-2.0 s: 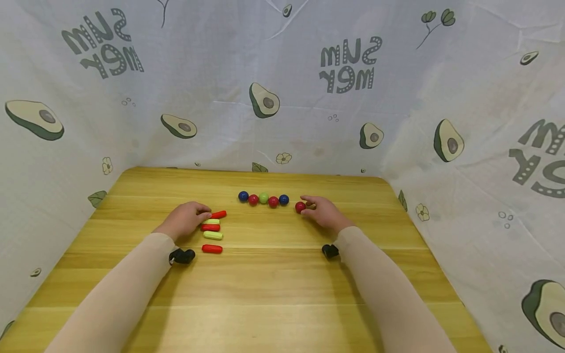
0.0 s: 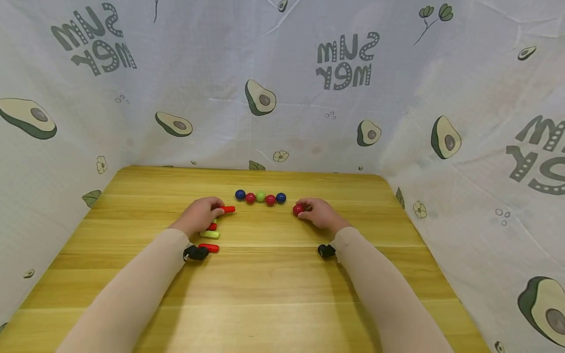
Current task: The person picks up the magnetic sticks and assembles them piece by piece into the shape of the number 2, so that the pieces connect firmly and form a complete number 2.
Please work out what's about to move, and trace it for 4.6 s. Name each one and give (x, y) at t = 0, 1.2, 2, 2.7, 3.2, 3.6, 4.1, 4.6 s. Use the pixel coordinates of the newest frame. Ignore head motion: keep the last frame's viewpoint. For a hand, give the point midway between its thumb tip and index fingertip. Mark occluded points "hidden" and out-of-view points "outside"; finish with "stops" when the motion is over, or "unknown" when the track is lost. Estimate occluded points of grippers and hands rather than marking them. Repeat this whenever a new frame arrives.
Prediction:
red magnetic stick: (227, 210) (259, 210) (272, 213) (280, 213) stops
left hand: (233, 211) (266, 211) (280, 213) (287, 213) (287, 214) (286, 213) (259, 195) (253, 194)

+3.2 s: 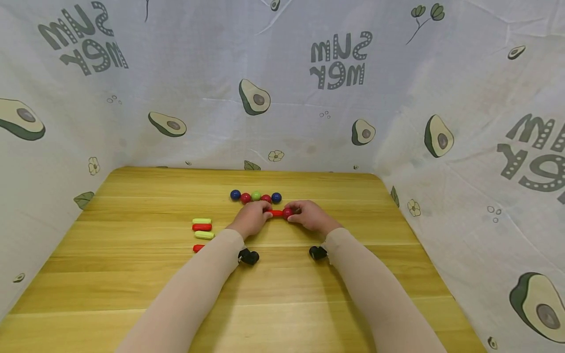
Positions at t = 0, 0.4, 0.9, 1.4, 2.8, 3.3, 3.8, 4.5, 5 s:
blue magnetic ball: (235, 195) (235, 195) (235, 195) (235, 196) (225, 202) (238, 205) (248, 209) (259, 212) (260, 213)
left hand: (282, 214) (281, 213) (254, 195) (248, 194) (236, 201) (249, 206) (260, 209) (270, 213) (272, 214)

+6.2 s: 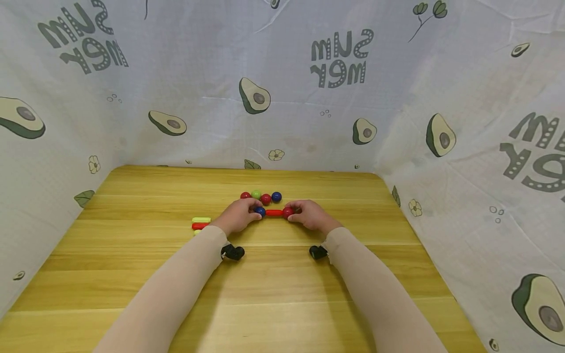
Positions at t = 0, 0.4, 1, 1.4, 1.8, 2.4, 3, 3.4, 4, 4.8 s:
left hand: (272, 213) (272, 214) (272, 214) (271, 213) (268, 212) (256, 212) (236, 212) (215, 216) (211, 219) (216, 218)

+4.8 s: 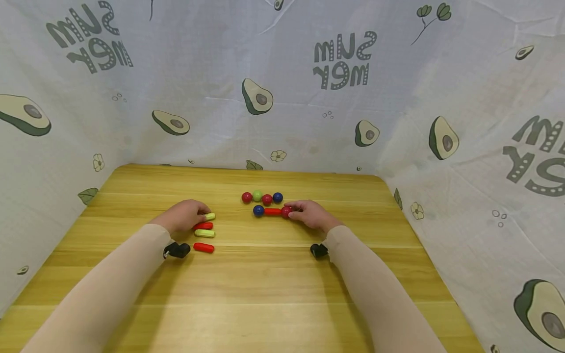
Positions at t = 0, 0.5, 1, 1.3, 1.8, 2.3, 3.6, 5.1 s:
yellow magnetic stick: (207, 217) (228, 213) (255, 224) (266, 227) (276, 228) (281, 226) stops
left hand: (217, 217) (237, 214) (265, 224) (277, 225) (287, 226) (292, 226) (296, 225) (278, 211)

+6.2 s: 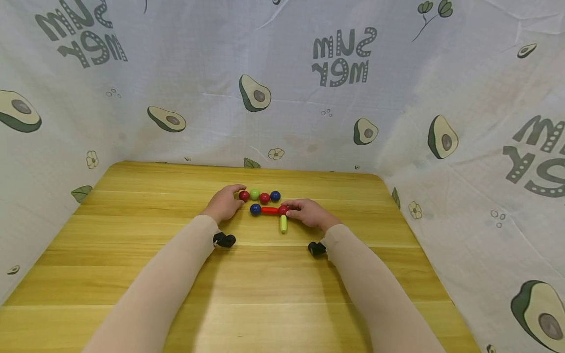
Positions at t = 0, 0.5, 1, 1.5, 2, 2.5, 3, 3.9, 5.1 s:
red magnetic ball: (245, 196) (244, 195) (243, 195) (240, 196) (246, 202) (255, 219) (268, 236) (277, 240) (280, 236)
left hand: (254, 195) (256, 195) (254, 195) (251, 196) (257, 202) (266, 222) (279, 240) (287, 243) (291, 239)

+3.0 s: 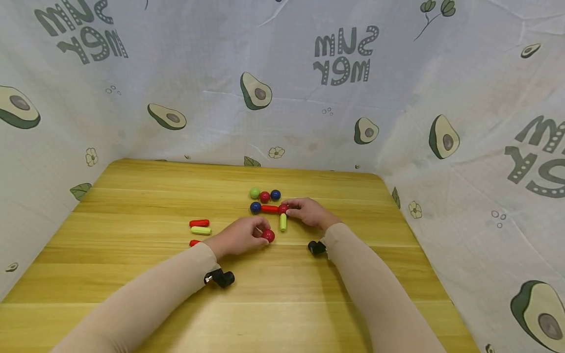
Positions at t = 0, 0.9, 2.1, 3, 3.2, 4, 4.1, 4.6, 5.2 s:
red magnetic ball: (268, 235) (277, 239) (280, 235) stops
left hand: (279, 239) (287, 242) (292, 238) (293, 238) (293, 238) (294, 238) (294, 238) (294, 238) (278, 227)

